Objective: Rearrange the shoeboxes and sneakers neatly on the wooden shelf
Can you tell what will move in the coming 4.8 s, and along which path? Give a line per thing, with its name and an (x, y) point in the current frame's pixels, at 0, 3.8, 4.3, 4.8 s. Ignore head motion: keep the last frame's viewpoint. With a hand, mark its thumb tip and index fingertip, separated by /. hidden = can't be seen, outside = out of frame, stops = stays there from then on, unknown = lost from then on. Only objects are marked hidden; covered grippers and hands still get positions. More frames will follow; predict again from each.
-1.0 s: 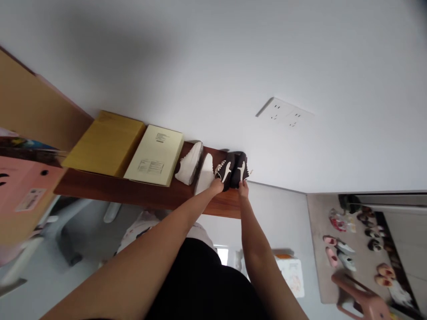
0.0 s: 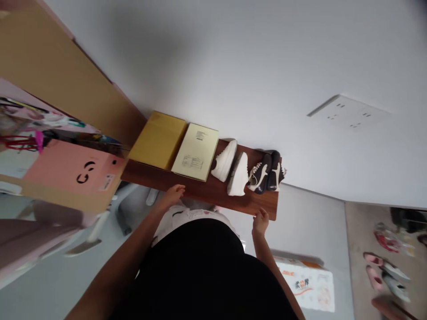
yellow shoebox: (158, 140) (147, 142) (157, 143) (143, 141)
left hand: (183, 192)/(186, 189) (133, 153)/(143, 154) (144, 158)/(151, 160) (127, 155)/(130, 154)
right hand: (258, 212)/(259, 208) (145, 157)/(159, 152) (159, 160)/(172, 153) (145, 157)/(165, 156)

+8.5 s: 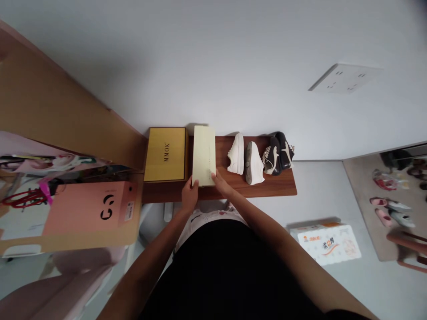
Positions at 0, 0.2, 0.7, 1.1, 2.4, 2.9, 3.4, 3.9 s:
cream shoebox: (204, 156) (207, 155) (213, 154) (209, 158) (209, 154) stops
white sneaker: (254, 164) (254, 164) (254, 164) (254, 164) (254, 164) (254, 164) (254, 160) (256, 149)
left hand: (196, 180)/(195, 176) (193, 179)/(198, 177) (198, 178)/(200, 179) (198, 182)/(196, 182) (199, 175)/(196, 174) (229, 180)/(224, 174) (242, 162)/(236, 160) (248, 165)/(246, 161)

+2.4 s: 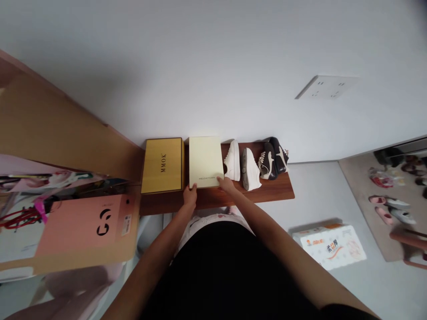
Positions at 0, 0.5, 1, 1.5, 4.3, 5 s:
white sneaker: (250, 170) (250, 170) (250, 166) (251, 155) (246, 160) (246, 160)
left hand: (197, 183)/(194, 182) (227, 187)/(222, 182) (238, 168)/(233, 166) (245, 171)/(242, 167) unknown

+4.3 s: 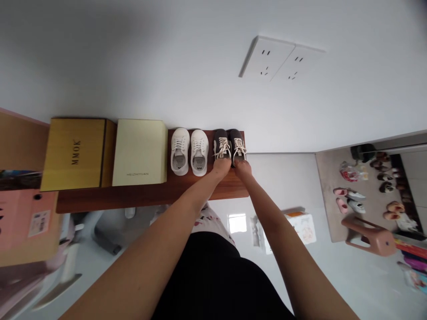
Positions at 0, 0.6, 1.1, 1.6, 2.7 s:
yellow shoebox: (79, 153) (79, 153) (79, 153) (40, 160) (82, 158)
cream shoebox: (140, 152) (140, 152) (140, 152) (127, 162) (144, 157)
right hand: (236, 168)/(236, 165) (223, 179)/(222, 173) (158, 196)/(158, 198) (125, 185)/(143, 181) (141, 197)/(140, 194)

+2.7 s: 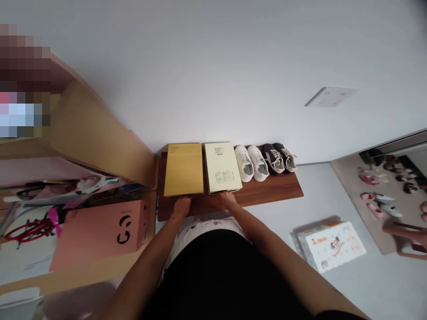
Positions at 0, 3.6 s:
yellow shoebox: (184, 169) (195, 165)
left hand: (189, 201)/(194, 199) (241, 194)/(240, 193)
right hand: (222, 200)/(218, 198) (299, 178)/(298, 176)

